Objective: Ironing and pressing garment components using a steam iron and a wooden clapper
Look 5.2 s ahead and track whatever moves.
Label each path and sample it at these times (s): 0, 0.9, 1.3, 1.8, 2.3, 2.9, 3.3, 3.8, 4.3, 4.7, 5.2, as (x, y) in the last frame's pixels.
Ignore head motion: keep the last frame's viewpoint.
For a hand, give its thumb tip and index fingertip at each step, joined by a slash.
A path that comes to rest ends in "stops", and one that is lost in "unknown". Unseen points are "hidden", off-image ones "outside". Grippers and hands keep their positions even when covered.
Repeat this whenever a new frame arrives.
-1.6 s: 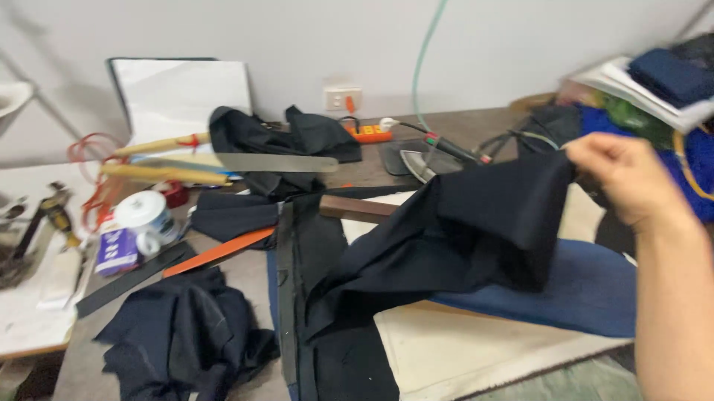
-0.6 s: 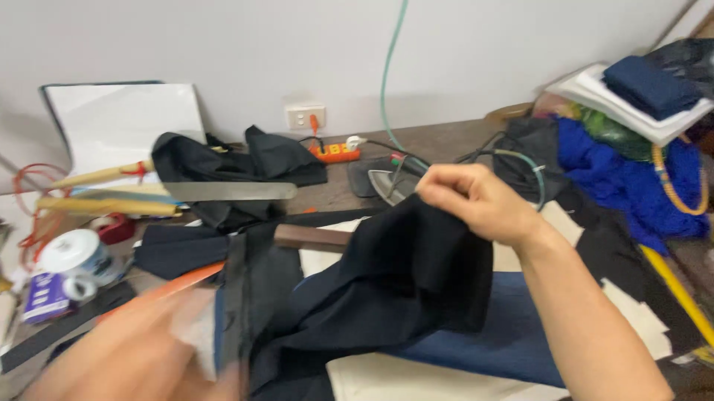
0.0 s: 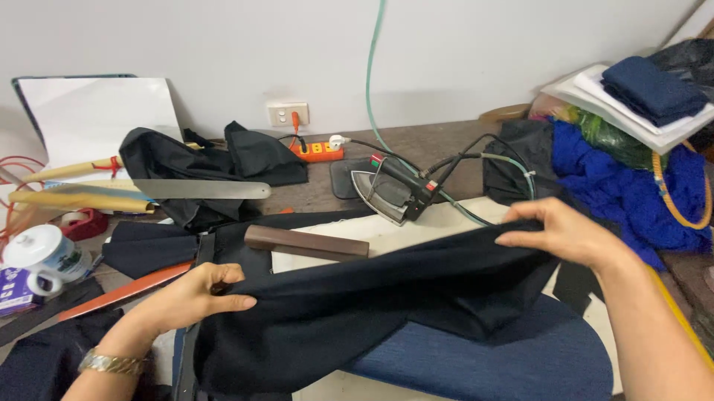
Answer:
dark navy garment panel: (363, 306) (418, 316) (415, 324) (401, 333) (311, 359) (446, 366) (451, 363) (469, 367) (461, 362) (430, 358) (401, 361)
left hand: (259, 300)/(227, 293) outside/(368, 400) outside outside (99, 383)/(120, 362) (351, 304)/(338, 303) (367, 295)/(346, 303) (385, 315)/(374, 321) (366, 310)/(346, 298) (371, 307)/(348, 300) (374, 306)/(353, 302)
right hand: (499, 239)/(502, 238) (563, 250)/(558, 250) (529, 255)/(521, 245) (419, 341)/(417, 318) outside (597, 368)/(604, 380) (582, 362)/(591, 367) (592, 344)/(596, 344) (582, 333)/(574, 302) (558, 363)/(537, 325) (415, 183)/(414, 169)

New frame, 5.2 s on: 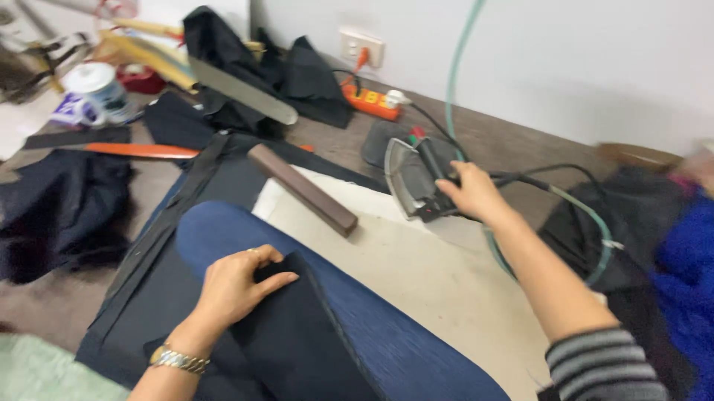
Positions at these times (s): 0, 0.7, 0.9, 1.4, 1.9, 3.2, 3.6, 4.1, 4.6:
dark navy garment panel: (284, 345) (304, 374) (311, 380) (290, 373) (285, 367) (302, 385) (309, 386) (267, 344) (258, 337)
steam iron: (424, 178) (478, 232) (532, 328) outside outside outside outside (439, 208) (405, 186)
left hand: (293, 278)/(280, 262) (294, 280)/(280, 263) (294, 275)/(280, 262) (299, 270)/(284, 264) (292, 260)/(281, 263) (260, 275)/(251, 282) (263, 277)/(249, 284) (261, 288)/(251, 288) (259, 289)/(242, 294)
right hand: (440, 182)/(451, 165) (472, 185)/(487, 217) (548, 305)/(582, 336) outside outside outside (582, 400)/outside (433, 181)/(447, 191) (349, 181)/(372, 147)

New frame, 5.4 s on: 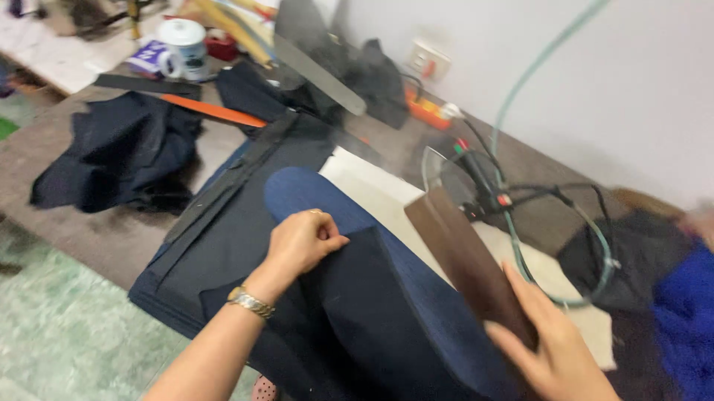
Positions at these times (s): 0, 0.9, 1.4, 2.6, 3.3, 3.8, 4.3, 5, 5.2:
dark navy garment panel: (363, 329) (369, 337) (345, 301) (397, 341) (306, 313) (306, 342) (391, 380) (352, 267) (346, 237)
brown wooden clapper: (474, 273) (537, 315) (372, 181) (366, 183) stops
left hand: (346, 241)/(332, 244) (348, 243)/(333, 251) (329, 252)/(341, 247) (326, 293)/(297, 283) (281, 205)/(271, 218) (390, 291)/(348, 279) (265, 319)/(287, 294) (383, 191)/(387, 179) (427, 294)/(432, 281)
right hand: (491, 335)/(507, 266) (551, 361)/(564, 314) (381, 200)/(380, 172) (507, 265)/(524, 258) outside/(476, 400) (376, 330)/(368, 317) outside/(514, 390) (479, 319)/(476, 309) (445, 331)/(454, 319)

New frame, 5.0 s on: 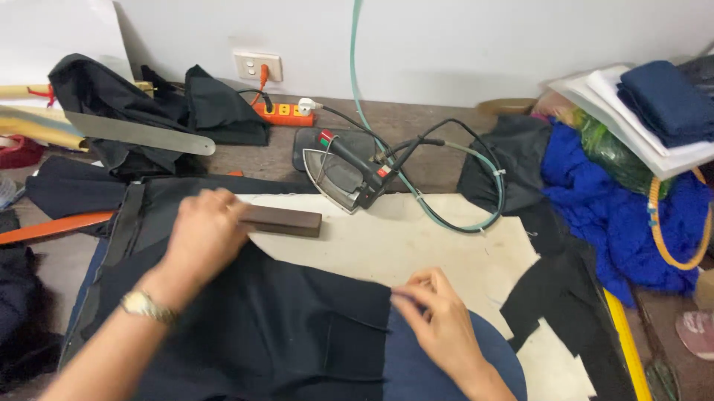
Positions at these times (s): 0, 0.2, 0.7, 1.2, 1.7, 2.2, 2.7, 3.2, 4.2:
dark navy garment panel: (251, 329) (227, 305) (224, 318) (227, 328) (207, 315) (196, 321) (224, 335) (219, 345) (238, 316)
steam iron: (346, 173) (346, 173) (346, 173) (346, 173) (342, 173) (349, 173) (420, 266) (382, 319) (407, 335)
brown wooden clapper: (266, 219) (266, 219) (266, 219) (266, 219) (266, 219) (266, 219) (266, 219) (266, 219) (249, 197)
left hand: (253, 230)/(252, 216) (337, 311)/(337, 295) (282, 292)/(281, 295) (278, 283)/(258, 276) (327, 327)/(338, 314) (276, 314)/(283, 295) (258, 265)/(251, 265) (264, 263)/(243, 266) (251, 221)/(271, 186)
right hand: (392, 306)/(388, 296) (369, 335)/(373, 318) (368, 314)/(367, 311) (337, 306)/(353, 319) (357, 173)/(366, 161) (334, 148)/(350, 161) (429, 245)/(451, 257) (372, 313)/(407, 301) (405, 328)/(441, 331)

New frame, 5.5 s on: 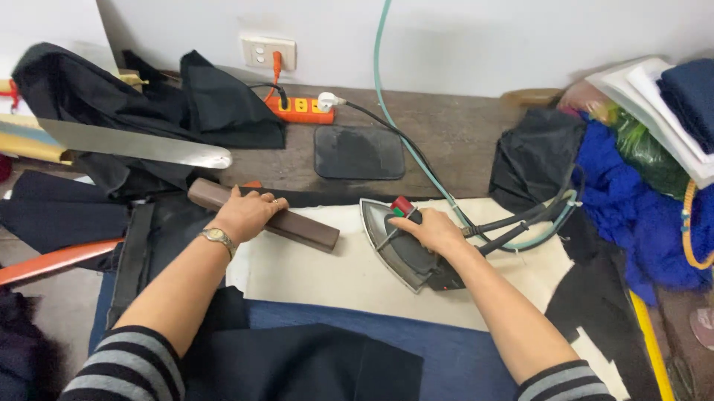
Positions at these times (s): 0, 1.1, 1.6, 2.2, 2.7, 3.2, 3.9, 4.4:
dark navy garment panel: (296, 362) (311, 399) outside outside outside outside outside outside
steam iron: (407, 245) (425, 267) (425, 267) (425, 267) (425, 267) (425, 267) (427, 261) (506, 337)
brown wooden clapper: (264, 215) (270, 237) stops
left hand: (258, 229)/(282, 202) outside/(331, 396) outside (271, 391)/(276, 388) (301, 354)/(281, 354) outside/(379, 374) (329, 387)/(339, 366) (304, 380)/(325, 360)
right hand: (390, 224)/(415, 235) outside outside outside (410, 377)/(422, 388) (405, 357)/(421, 359) (406, 229)/(420, 242) (511, 326)/(511, 321)

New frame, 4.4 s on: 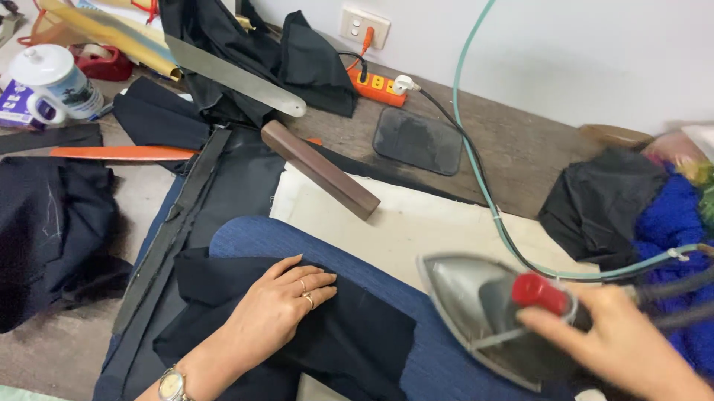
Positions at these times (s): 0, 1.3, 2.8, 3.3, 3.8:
dark navy garment panel: (290, 329) (312, 313) (312, 313) (252, 329) (256, 345)
steam iron: (513, 317) (474, 381) (429, 199) stops
brown wooden clapper: (320, 170) (317, 168) (276, 172) (270, 172) (270, 172)
left hand: (312, 299)/(335, 290) (304, 177)/(322, 156) (271, 191)/(277, 162) (257, 384)/(256, 356) (207, 299)/(221, 280)
right hand: (521, 316)/(522, 314) (460, 378)/outside (427, 173)/(446, 178) outside/(355, 386) (408, 379)/(388, 370)

